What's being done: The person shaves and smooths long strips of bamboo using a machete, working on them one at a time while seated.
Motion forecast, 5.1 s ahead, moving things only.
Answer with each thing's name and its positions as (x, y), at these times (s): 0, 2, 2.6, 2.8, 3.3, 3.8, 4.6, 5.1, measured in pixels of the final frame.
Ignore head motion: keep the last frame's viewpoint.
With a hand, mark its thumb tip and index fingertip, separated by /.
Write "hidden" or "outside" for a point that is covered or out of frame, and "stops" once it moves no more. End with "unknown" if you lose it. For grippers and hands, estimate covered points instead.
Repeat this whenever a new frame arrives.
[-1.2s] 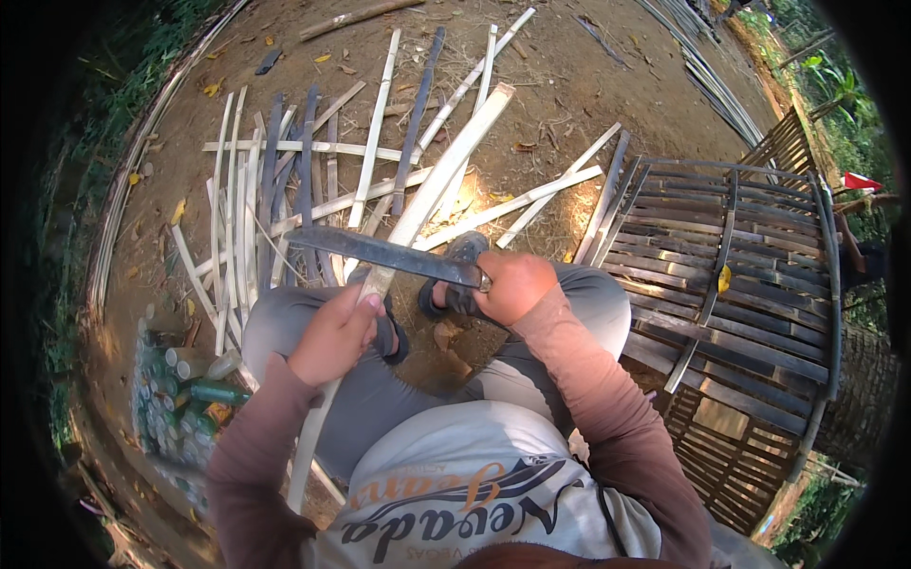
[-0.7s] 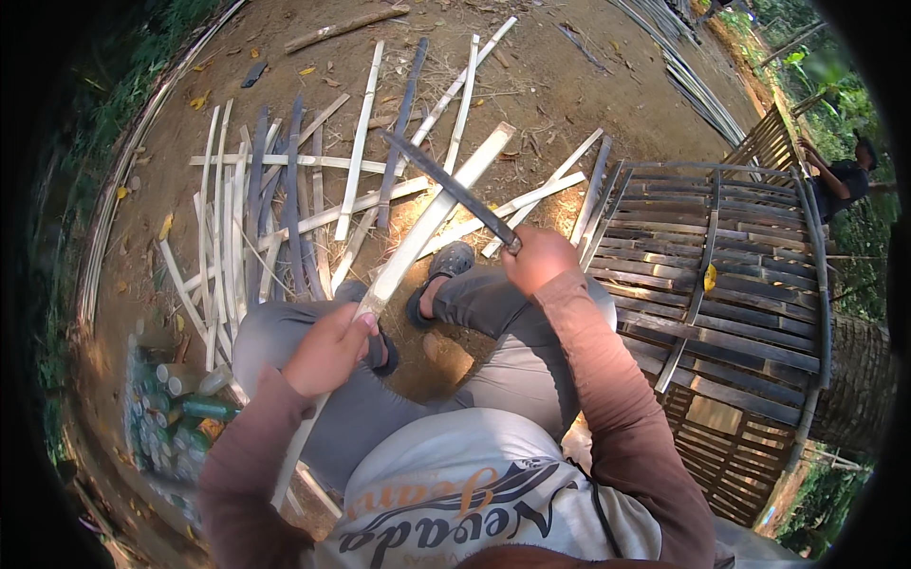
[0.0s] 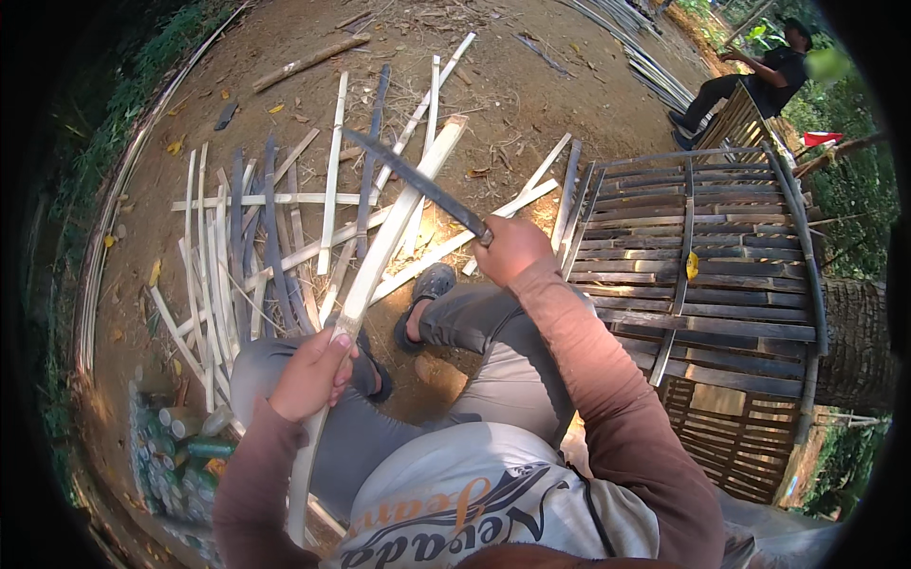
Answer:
long pale bamboo strip: (352, 316) (116, 326) (339, 304) (343, 312) (355, 319) (351, 327) hidden (73, 229)
machete: (427, 186) (395, 207) (391, 237) (416, 197) (392, 238) (423, 205) (494, 164) (517, 165)
left hand: (343, 336)/(351, 357) (130, 384)/(149, 391) (328, 340)/(344, 357) (333, 345)/(343, 365) (346, 353)/(353, 373) (343, 356)/(348, 377) unknown
right hand: (477, 249)/(487, 242) (429, 247)/(449, 248) (429, 300)/(446, 289) (457, 262)/(467, 264) (459, 272)/(472, 269) (486, 248)/(499, 247) (516, 231)/(515, 235) (489, 220)/(490, 243)

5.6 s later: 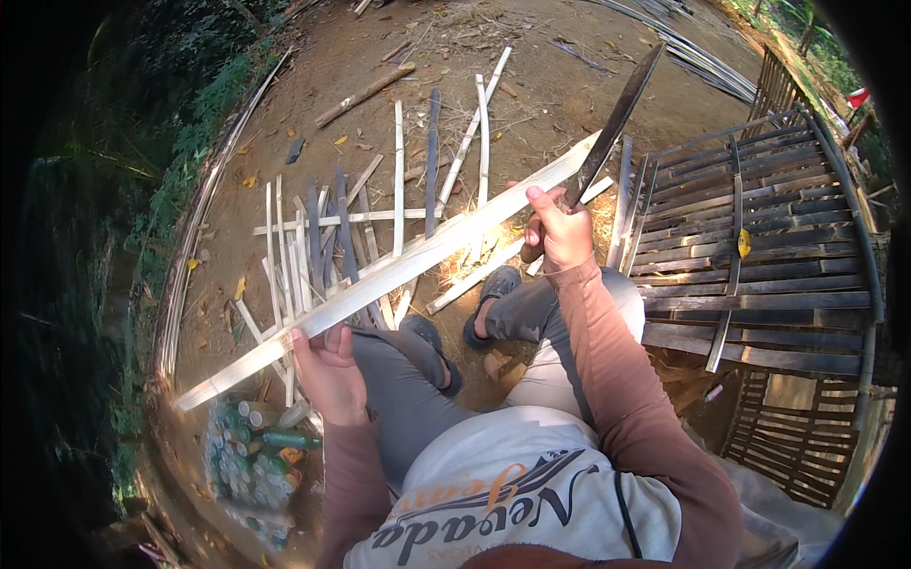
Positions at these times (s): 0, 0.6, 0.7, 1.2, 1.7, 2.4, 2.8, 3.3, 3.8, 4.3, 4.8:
long pale bamboo strip: (377, 283) (432, 275) (431, 275) (428, 290) (436, 250) (468, 251) (464, 262) (457, 255) (454, 243) (459, 253) (456, 256)
machete: (605, 142) (603, 105) (600, 90) (526, 126) (437, 233) (507, 178) (457, 237) (451, 246) (435, 264) (459, 229) (470, 230)
left hand: (292, 333)/(306, 316) (342, 375)/(321, 346) (351, 379)/(335, 364) (407, 343)/(412, 354) (434, 280)/(441, 291) (456, 301)/(457, 312) (458, 295)/(464, 289) (454, 284)/(454, 292) (447, 287)/(449, 293) (452, 290)/(455, 299) (445, 288)/(453, 305)
right hand: (532, 186)/(540, 206) (556, 141)/(572, 155) (554, 132)/(569, 143) (535, 204)/(544, 211) (479, 273)/(505, 259) (526, 218)/(557, 229) (499, 263)/(529, 262) (493, 270)/(526, 265) (477, 284)/(511, 281) (497, 257)/(527, 260) (514, 249)/(541, 243)

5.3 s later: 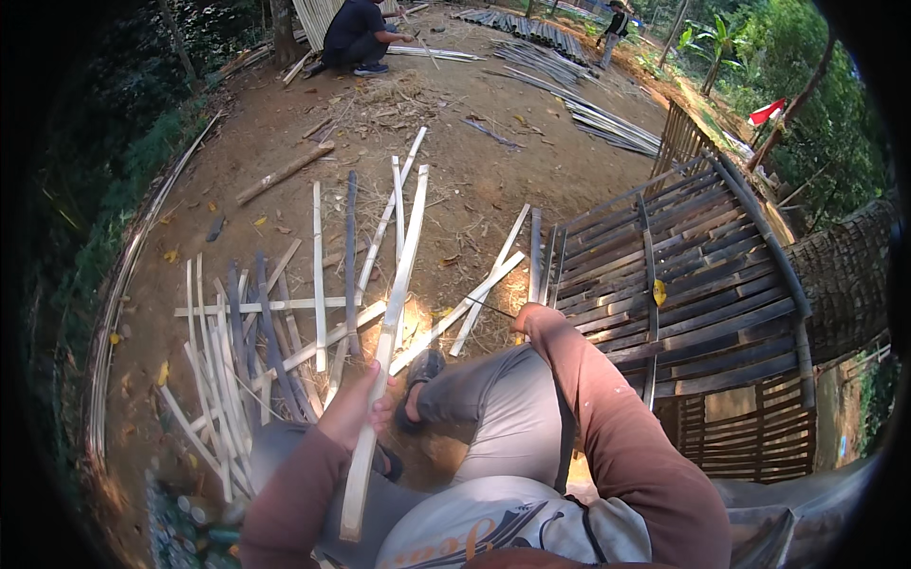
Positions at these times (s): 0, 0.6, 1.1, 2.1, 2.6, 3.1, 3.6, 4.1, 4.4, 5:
machete: (495, 309) (488, 325) (491, 327) stops
right hand: (508, 330)/(525, 322) (507, 343)/(518, 331) (515, 343)/(518, 334) stops

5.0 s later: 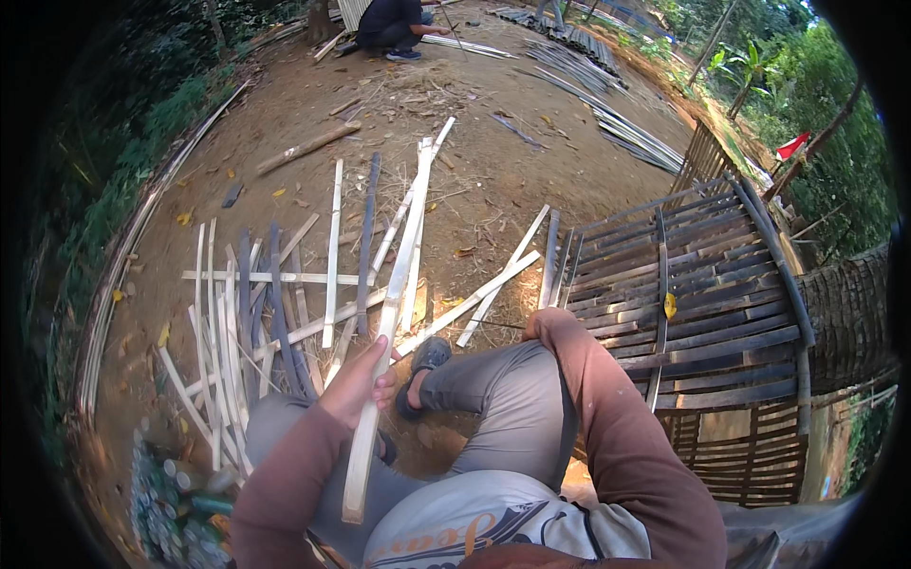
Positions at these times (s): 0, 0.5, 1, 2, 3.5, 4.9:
long pale bamboo strip: (389, 319) (389, 320) (397, 322) (407, 333) stops
machete: (503, 326) (506, 304) (414, 270) (428, 279) (394, 317) (388, 318)
left hand: (381, 337)/(398, 358) (386, 346)/(397, 360) (392, 354)/(401, 367) (402, 370)/(403, 379) (401, 373)/(406, 366) (398, 368)/(401, 375)
right hand: (525, 343)/(532, 334) (518, 320)/(536, 322) (455, 309)/(471, 312) (457, 308)/(483, 313) (442, 344)/(466, 341) (443, 338)/(465, 336)

